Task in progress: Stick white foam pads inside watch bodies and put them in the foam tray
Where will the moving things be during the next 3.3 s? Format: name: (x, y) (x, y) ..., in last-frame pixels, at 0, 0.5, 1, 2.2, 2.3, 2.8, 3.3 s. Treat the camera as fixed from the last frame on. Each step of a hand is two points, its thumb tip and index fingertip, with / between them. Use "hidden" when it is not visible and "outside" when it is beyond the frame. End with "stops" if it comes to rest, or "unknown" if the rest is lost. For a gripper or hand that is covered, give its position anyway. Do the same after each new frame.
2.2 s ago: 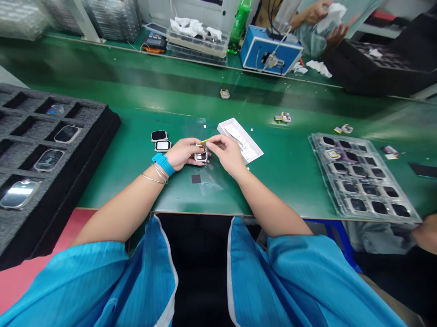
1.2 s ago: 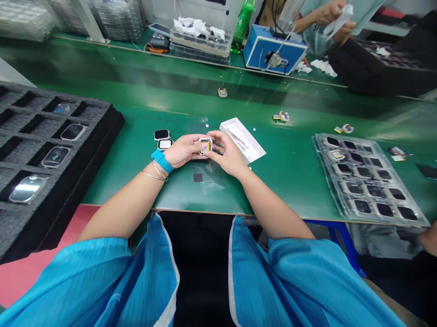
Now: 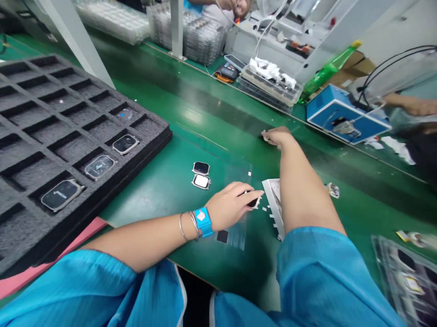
smartwatch body with yellow-edged battery: (253, 200) (245, 192) (181, 217) outside outside (10, 233) (10, 233)
smartwatch body with black screen: (266, 136) (262, 166) (222, 227) (184, 198) (182, 196) (170, 209) (192, 198)
smartwatch body with yellow-edged battery: (333, 190) (333, 190) (333, 190) (333, 190) (333, 190) (333, 190) (316, 180)
left hand: (250, 205)/(263, 196) (249, 200)/(255, 186) (187, 220)/(193, 205) (52, 245)/(25, 227) (34, 229)/(16, 213) (178, 220)/(174, 190) (199, 216)/(196, 185)
right hand: (259, 133)/(262, 136) (271, 159)/(256, 156) (227, 230)/(203, 198) unknown

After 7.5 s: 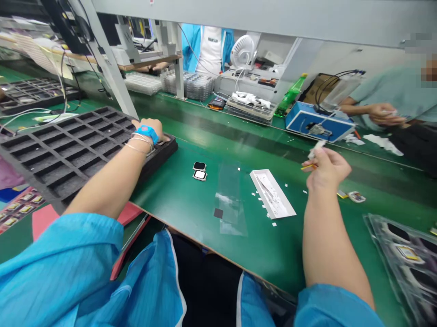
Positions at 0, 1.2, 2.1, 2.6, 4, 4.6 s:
smartwatch body with yellow-edged battery: (317, 153) (235, 179) (233, 173) (234, 176) (220, 195) (221, 196)
right hand: (312, 146)/(316, 153) (239, 185)/(233, 185) (272, 188)/(269, 184) (247, 181)/(248, 177) (225, 211)/(221, 210) (234, 209)/(235, 213)

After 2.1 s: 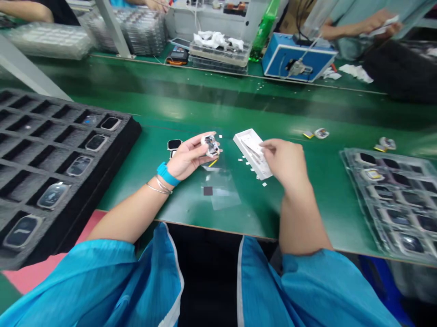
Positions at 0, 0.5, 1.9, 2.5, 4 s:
smartwatch body with yellow-edged battery: (212, 146) (214, 149) (203, 175) (204, 176) (212, 165)
left hand: (211, 148)/(214, 135) (213, 148)/(218, 140) (212, 174)/(212, 171) (214, 174)/(215, 169) (215, 167)/(217, 160)
right hand: (257, 150)/(253, 147) (229, 152)/(230, 146) (213, 188)/(210, 188) (221, 187)/(222, 191) (221, 152)/(222, 152)

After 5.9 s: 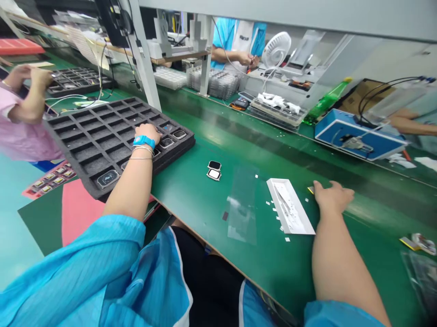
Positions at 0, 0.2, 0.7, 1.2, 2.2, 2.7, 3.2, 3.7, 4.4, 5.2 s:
smartwatch body with yellow-edged battery: (178, 131) (171, 132) (158, 134) stops
smartwatch body with yellow-edged battery: hidden (330, 195) (311, 173) (257, 184) (264, 188) (265, 189) (263, 191) (264, 196) (257, 185) (258, 198)
right hand: (309, 184)/(321, 185) (317, 192)/(331, 194) (300, 175)/(313, 162) (257, 190)/(255, 188) (253, 193)/(248, 194) (280, 193)/(277, 194) (259, 192)/(256, 193) (259, 190)/(257, 191) (267, 191)/(270, 184) (259, 190)/(258, 182)

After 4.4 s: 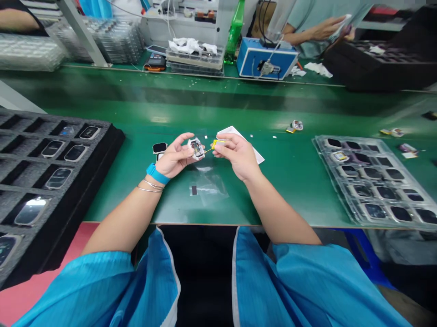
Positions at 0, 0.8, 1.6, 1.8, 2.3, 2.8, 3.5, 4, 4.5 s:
smartwatch body with yellow-edged battery: (197, 148) (206, 159) (191, 162) (192, 163) (191, 163) (192, 164) (196, 163) (197, 161) (197, 156)
left hand: (196, 151)/(194, 136) (207, 160)/(210, 150) (199, 159)/(198, 155) (199, 161)/(198, 155) (197, 160)/(197, 155) (199, 159)/(198, 156) (201, 159)/(201, 154) (204, 162)/(204, 154) (198, 151)/(204, 146)
right hand: (212, 148)/(215, 139) (208, 151)/(204, 144) (197, 188)/(194, 190) (196, 185)/(196, 188) (201, 163)/(204, 165) (196, 162)/(202, 158) (205, 151)/(207, 150) (207, 152)/(207, 152) (200, 158)/(197, 163)

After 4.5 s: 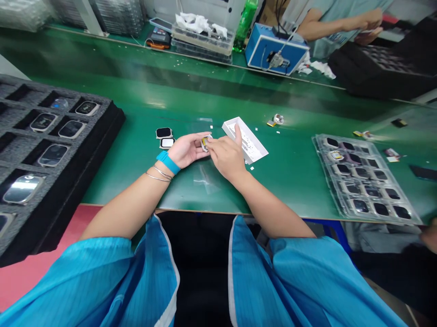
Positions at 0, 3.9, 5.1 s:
smartwatch body with yellow-edged battery: (206, 144) outside hidden
smartwatch body with yellow-edged battery: (277, 119) (277, 119) (235, 134)
sheet of black adhesive pads: hidden (207, 154) (218, 163)
right hand: (207, 146)/(204, 151) (213, 181)/(213, 176) (218, 147)/(218, 142)

